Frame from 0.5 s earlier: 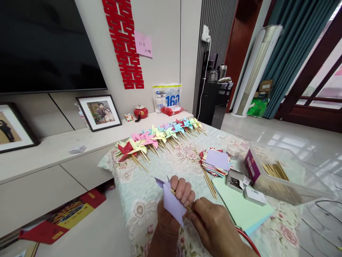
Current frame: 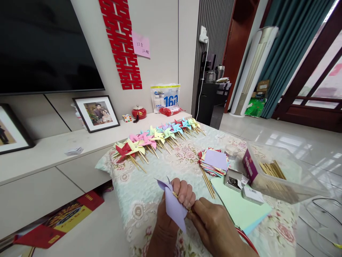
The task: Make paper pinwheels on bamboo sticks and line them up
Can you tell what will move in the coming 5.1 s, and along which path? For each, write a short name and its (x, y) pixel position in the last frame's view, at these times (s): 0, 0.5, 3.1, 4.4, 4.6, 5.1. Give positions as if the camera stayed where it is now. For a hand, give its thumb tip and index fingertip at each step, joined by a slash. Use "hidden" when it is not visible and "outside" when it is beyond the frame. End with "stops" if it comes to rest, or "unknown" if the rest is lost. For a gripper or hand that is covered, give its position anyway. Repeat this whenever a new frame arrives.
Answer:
purple paper pinwheel on a bamboo stick: (174, 204) (175, 191) (197, 125) stops
red-handled scissors: (244, 237) (244, 237) hidden (217, 250) outside (219, 256)
left hand: (174, 189)/(174, 198) (173, 184)/(174, 191) (187, 164)/(185, 165) (167, 182)/(164, 178) (165, 184)/(163, 180) (168, 183)/(167, 180)

